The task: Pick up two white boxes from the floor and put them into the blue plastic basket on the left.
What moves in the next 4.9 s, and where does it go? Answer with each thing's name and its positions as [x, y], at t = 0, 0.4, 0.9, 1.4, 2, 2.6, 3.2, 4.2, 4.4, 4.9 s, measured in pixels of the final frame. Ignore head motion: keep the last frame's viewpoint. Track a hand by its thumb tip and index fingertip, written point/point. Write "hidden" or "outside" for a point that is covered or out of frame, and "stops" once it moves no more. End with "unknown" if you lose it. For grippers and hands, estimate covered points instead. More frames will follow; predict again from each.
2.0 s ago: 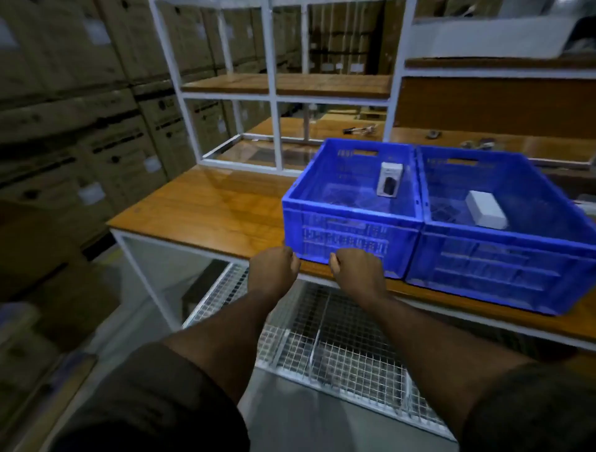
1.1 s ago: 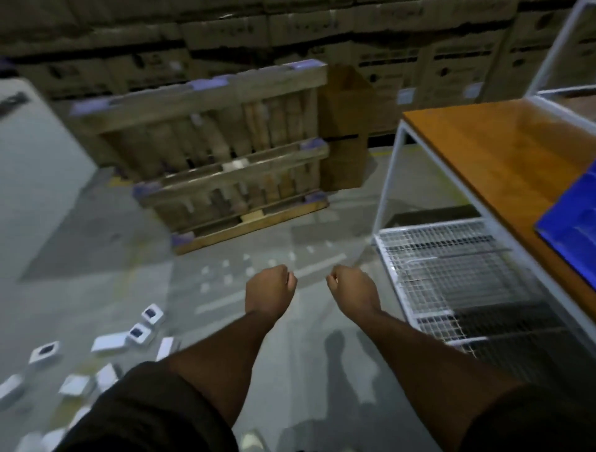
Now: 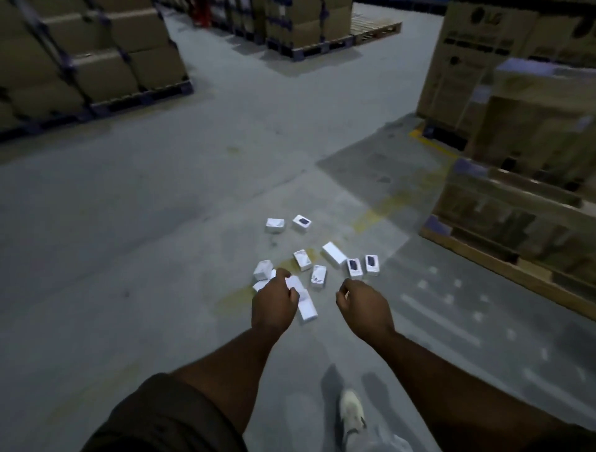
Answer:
small white product box: [275, 225] [275, 225] [275, 225] [275, 225] [275, 225] [275, 225] [275, 225] [284, 219] [287, 220] [289, 203]
small white product box: [302, 222] [302, 222] [302, 222] [302, 222] [302, 222] [302, 222] [302, 222] [302, 222] [300, 218] [299, 209]
left hand: [292, 285]/[290, 274] [247, 250]/[244, 244] [204, 221]/[206, 220] [177, 184]/[179, 185] [216, 144]/[217, 146] [256, 145]/[259, 146] [275, 196]/[278, 192] [286, 215]/[282, 218] [288, 216]/[286, 216] [289, 199]/[291, 203]
right hand: [342, 289]/[345, 295] [300, 239]/[302, 242] [245, 217]/[249, 219] [214, 184]/[218, 187] [236, 153]/[239, 157] [264, 149]/[269, 151] [279, 195]/[283, 197] [295, 217]/[298, 217] [299, 221]/[309, 213] [298, 203]/[304, 209]

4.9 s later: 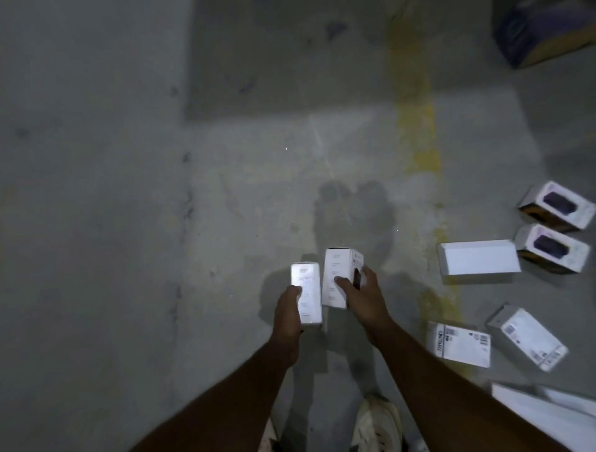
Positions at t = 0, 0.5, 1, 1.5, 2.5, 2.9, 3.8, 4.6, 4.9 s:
small white product box: [306, 292] [388, 273] hidden hidden hidden hidden hidden hidden hidden
small white product box: [342, 276] [554, 238] hidden hidden hidden hidden hidden hidden hidden
left hand: [301, 288]/[310, 287] [433, 276]/[386, 279] unknown
right hand: [339, 277]/[356, 265] outside unknown

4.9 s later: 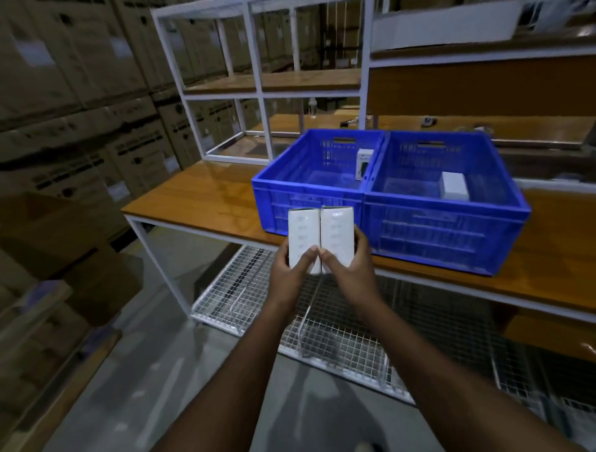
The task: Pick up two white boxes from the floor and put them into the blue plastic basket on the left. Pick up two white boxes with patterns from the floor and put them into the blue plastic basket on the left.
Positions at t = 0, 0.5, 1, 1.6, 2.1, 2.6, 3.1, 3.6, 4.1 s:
small white product box: [304, 238] [295, 146] [292, 178] [286, 194] [286, 194] hidden hidden hidden hidden
small white product box: [337, 237] [324, 141] [309, 173] [296, 188] [296, 188] hidden hidden hidden hidden
left hand: [316, 251]/[308, 238] [305, 152]/[293, 153] [290, 168]/[279, 176] [282, 169]/[278, 173] [222, 181]/[218, 187] [161, 276]/[163, 282] [135, 416]/[129, 419] outside outside
right hand: [320, 249]/[350, 226] [315, 149]/[333, 137] [301, 170]/[312, 180] [293, 176]/[302, 182] [223, 171]/[230, 178] [180, 266]/[189, 267] [150, 382]/[154, 382] outside outside

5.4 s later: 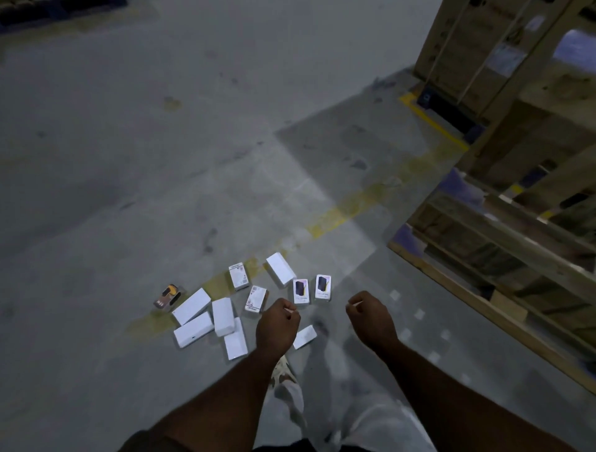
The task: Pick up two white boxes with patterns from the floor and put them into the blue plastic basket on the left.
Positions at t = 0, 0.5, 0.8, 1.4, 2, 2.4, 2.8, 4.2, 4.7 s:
white box with power bank picture: [301, 291] [301, 291] [301, 291] [305, 291] [300, 265] [301, 241] [298, 241] outside outside
white box with power bank picture: [323, 287] [323, 287] [323, 287] [320, 288] [319, 258] [326, 230] [331, 216] outside outside
left hand: [294, 313]/[294, 313] [305, 275]/[298, 274] [312, 283]/[302, 282] [311, 292]/[305, 293] [310, 262]/[294, 269] [310, 229]/[297, 239] [301, 227]/[298, 231] outside unknown
right hand: [349, 306]/[351, 306] [332, 270]/[333, 270] [328, 279]/[331, 279] [317, 292]/[322, 293] [316, 264]/[329, 257] [321, 240]/[331, 222] [332, 200]/[324, 212] outside unknown

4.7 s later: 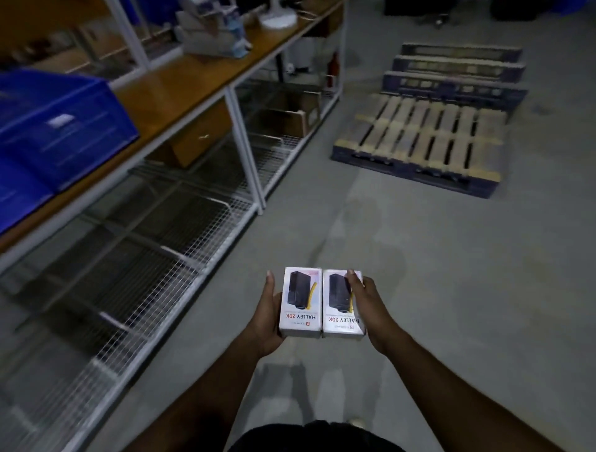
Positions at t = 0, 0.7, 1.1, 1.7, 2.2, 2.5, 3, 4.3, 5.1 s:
white box with power bank picture: [302, 300] [180, 279] [109, 253] outside outside outside outside hidden hidden
white box with power bank picture: [343, 302] [216, 262] [145, 235] outside outside outside outside hidden hidden
left hand: [270, 274]/[307, 286] [159, 267]/[191, 263] [103, 248]/[120, 245] outside outside outside outside outside outside
right hand: [348, 271]/[346, 276] [213, 247]/[222, 244] [139, 225]/[148, 219] outside outside outside outside outside [4, 295]/outside

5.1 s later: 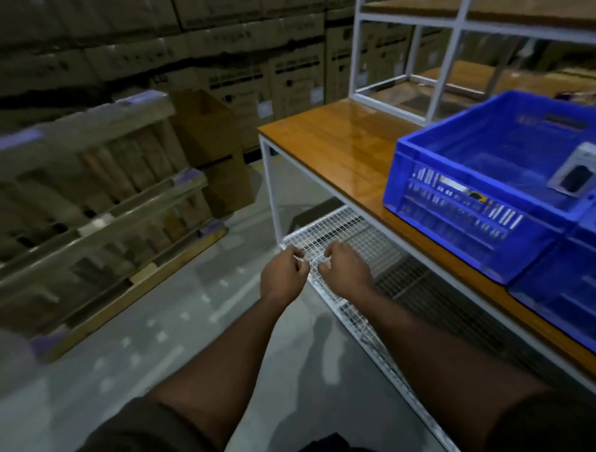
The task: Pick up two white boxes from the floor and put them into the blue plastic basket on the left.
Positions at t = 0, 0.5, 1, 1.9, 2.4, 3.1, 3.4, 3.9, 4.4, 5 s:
left hand: [306, 259]/[303, 258] [176, 330]/[176, 334] [21, 415]/[25, 422] outside outside outside outside outside outside outside
right hand: [319, 262]/[327, 253] [194, 319]/[204, 311] [34, 404]/[51, 390] outside outside outside outside outside outside outside

